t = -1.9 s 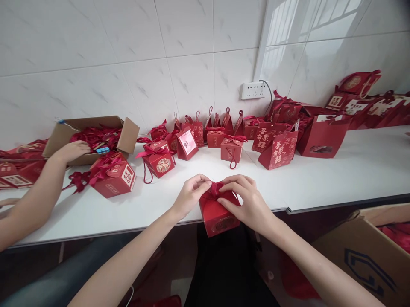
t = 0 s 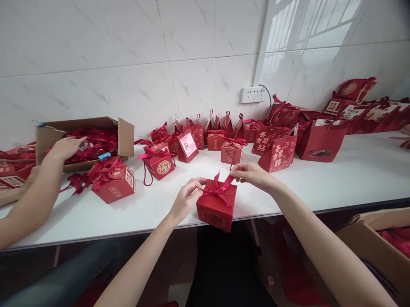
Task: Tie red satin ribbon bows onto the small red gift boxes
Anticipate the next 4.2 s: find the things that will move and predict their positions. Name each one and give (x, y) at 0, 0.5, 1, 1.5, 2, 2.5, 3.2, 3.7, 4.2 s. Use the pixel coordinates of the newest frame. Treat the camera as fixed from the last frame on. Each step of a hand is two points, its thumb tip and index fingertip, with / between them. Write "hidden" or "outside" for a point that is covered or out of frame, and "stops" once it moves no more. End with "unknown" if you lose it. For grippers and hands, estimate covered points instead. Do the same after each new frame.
red gift box with satin bow: (217, 206) (217, 206) (216, 205) (216, 206) (217, 206) (209, 201) (212, 201) stops
left hand: (202, 191)/(200, 196) (204, 192)/(202, 198) (199, 195)/(202, 202) (196, 193)/(201, 200) (211, 211)/(208, 196) (191, 192)/(191, 182) (209, 189)/(215, 186) (210, 189)/(215, 187) (201, 193)/(202, 189)
right hand: (229, 174)/(232, 177) (230, 205)/(225, 204) (235, 198)/(231, 202) (237, 198)/(237, 203) (247, 179)/(235, 175) (252, 211)/(242, 231) (227, 200)/(234, 216) (235, 207)/(246, 225) (225, 184)/(232, 193)

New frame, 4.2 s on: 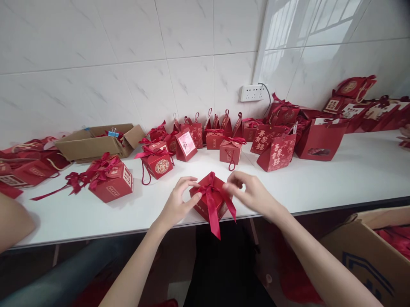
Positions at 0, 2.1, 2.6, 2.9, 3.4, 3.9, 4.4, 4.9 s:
red gift box with satin bow: (211, 200) (213, 208) (209, 207) (207, 206) (209, 210) stops
right hand: (222, 183)/(230, 192) (223, 192)/(217, 182) (218, 200)/(226, 187) (226, 182)/(225, 185) (214, 185)/(219, 191) (222, 189)/(219, 187) stops

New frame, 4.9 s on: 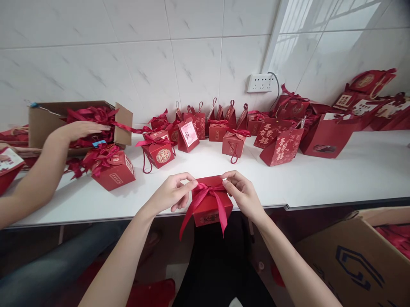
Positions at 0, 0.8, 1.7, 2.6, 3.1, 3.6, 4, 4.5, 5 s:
red gift box with satin bow: (211, 200) (211, 201) (211, 201) (212, 203) (215, 201) (213, 195) (215, 196) (217, 197) (219, 198)
left hand: (198, 182)/(195, 190) (200, 184)/(194, 195) (200, 183)/(196, 189) (194, 191)/(194, 191) (195, 189)/(193, 192) (201, 182)/(200, 180) (206, 184)/(206, 182) (214, 190)/(219, 185) (215, 192)/(219, 189)
right hand: (224, 180)/(221, 181) (224, 180)/(222, 181) (223, 181)/(221, 181) (223, 181)/(222, 179) (227, 177)/(232, 177) (197, 217)/(190, 210) (220, 216)/(210, 219) (244, 219)/(233, 208) (223, 176)/(237, 188)

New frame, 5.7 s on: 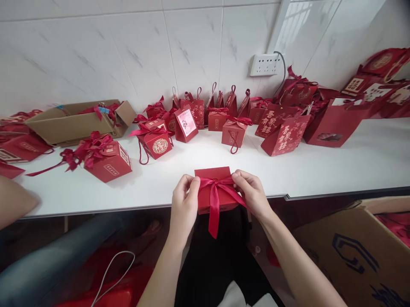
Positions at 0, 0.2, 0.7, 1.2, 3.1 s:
red gift box with satin bow: (217, 190) (219, 194) (220, 194) (223, 197) hidden
left hand: (198, 177)/(195, 192) (199, 187)/(199, 198) (199, 190)/(199, 199) (201, 187)/(199, 196) (280, 270)/(275, 262)
right hand: (233, 174)/(238, 189) (238, 179)/(243, 196) (240, 180)/(246, 196) (240, 230)/(237, 173) unknown

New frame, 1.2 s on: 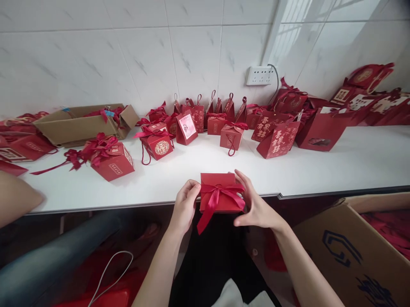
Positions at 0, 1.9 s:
left hand: (200, 183)/(198, 193) (275, 266)/(271, 260)

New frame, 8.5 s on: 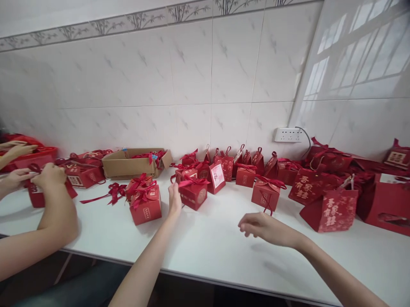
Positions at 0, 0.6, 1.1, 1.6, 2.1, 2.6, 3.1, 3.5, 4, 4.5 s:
red gift box with gold emblem, ribbon and cord handle: (193, 192) (230, 223) (236, 217) (235, 216) (229, 203) (232, 198) (237, 208) (235, 212) (246, 242) (247, 244)
left hand: (178, 182)/(183, 183) (223, 187)/(226, 197) (235, 223)/(239, 219) (225, 199)/(228, 202) (188, 166)/(189, 171) (235, 137)/(236, 142) (200, 168)/(198, 174) (229, 201)/(227, 198) (239, 231)/(230, 235) (242, 240)/(227, 249)
right hand: (241, 224)/(241, 231) (243, 183)/(239, 200) (231, 190)/(232, 199) (246, 183)/(242, 189) (283, 165)/(280, 172) (236, 135)/(233, 140) (283, 159)/(282, 158) (254, 208)/(256, 209) (254, 211)/(259, 226) (264, 226)/(276, 238)

